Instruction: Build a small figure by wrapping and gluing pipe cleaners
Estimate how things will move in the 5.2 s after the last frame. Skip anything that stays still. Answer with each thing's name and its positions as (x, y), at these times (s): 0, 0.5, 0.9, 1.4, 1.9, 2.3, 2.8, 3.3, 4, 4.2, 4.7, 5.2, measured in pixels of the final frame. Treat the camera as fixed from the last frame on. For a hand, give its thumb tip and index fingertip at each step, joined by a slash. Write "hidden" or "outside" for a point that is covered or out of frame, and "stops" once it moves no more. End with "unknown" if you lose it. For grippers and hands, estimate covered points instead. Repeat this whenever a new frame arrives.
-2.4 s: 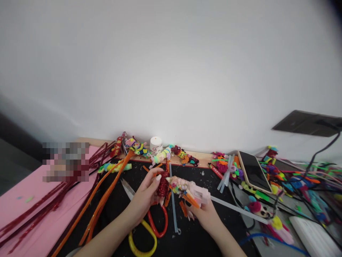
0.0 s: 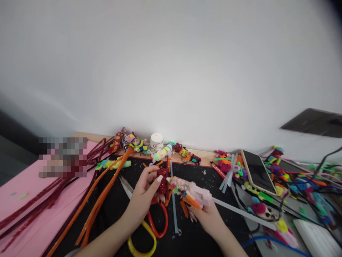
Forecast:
dark red glittery pipe cleaner figure: (162, 184) (163, 186) (164, 186) (164, 186) (164, 186) (162, 183) (167, 186) (178, 194) stops
pink hot glue gun: (192, 192) (192, 192) (192, 192) (192, 192) (192, 192) (194, 185) (187, 182) stops
left hand: (162, 177)/(159, 170) (164, 178)/(160, 171) (164, 178)/(161, 172) (164, 178)/(161, 172) (164, 178)/(161, 172) (162, 176)/(159, 170) (165, 180)/(160, 173) (175, 196)/(168, 187) stops
right hand: (186, 203)/(184, 199) (185, 204)/(185, 203) (186, 203)/(187, 205) (185, 202)/(186, 204) (187, 201)/(186, 199) (191, 192)/(190, 185) (197, 193)/(193, 174) (184, 204)/(180, 189) (186, 201)/(181, 190) stops

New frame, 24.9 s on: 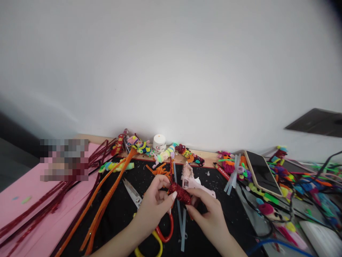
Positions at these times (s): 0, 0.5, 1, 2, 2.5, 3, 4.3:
dark red glittery pipe cleaner figure: (180, 193) (180, 193) (180, 193) (173, 186) (172, 186) (173, 191) (179, 194)
left hand: (176, 191)/(169, 186) (176, 191)/(170, 187) (175, 192)/(169, 185) (168, 182)/(160, 175) (167, 182)/(160, 176) (170, 185)/(163, 174) (175, 188)/(169, 175)
right hand: (189, 203)/(186, 193) (189, 203)/(186, 193) (189, 203)/(186, 193) (201, 191)/(192, 190) unknown

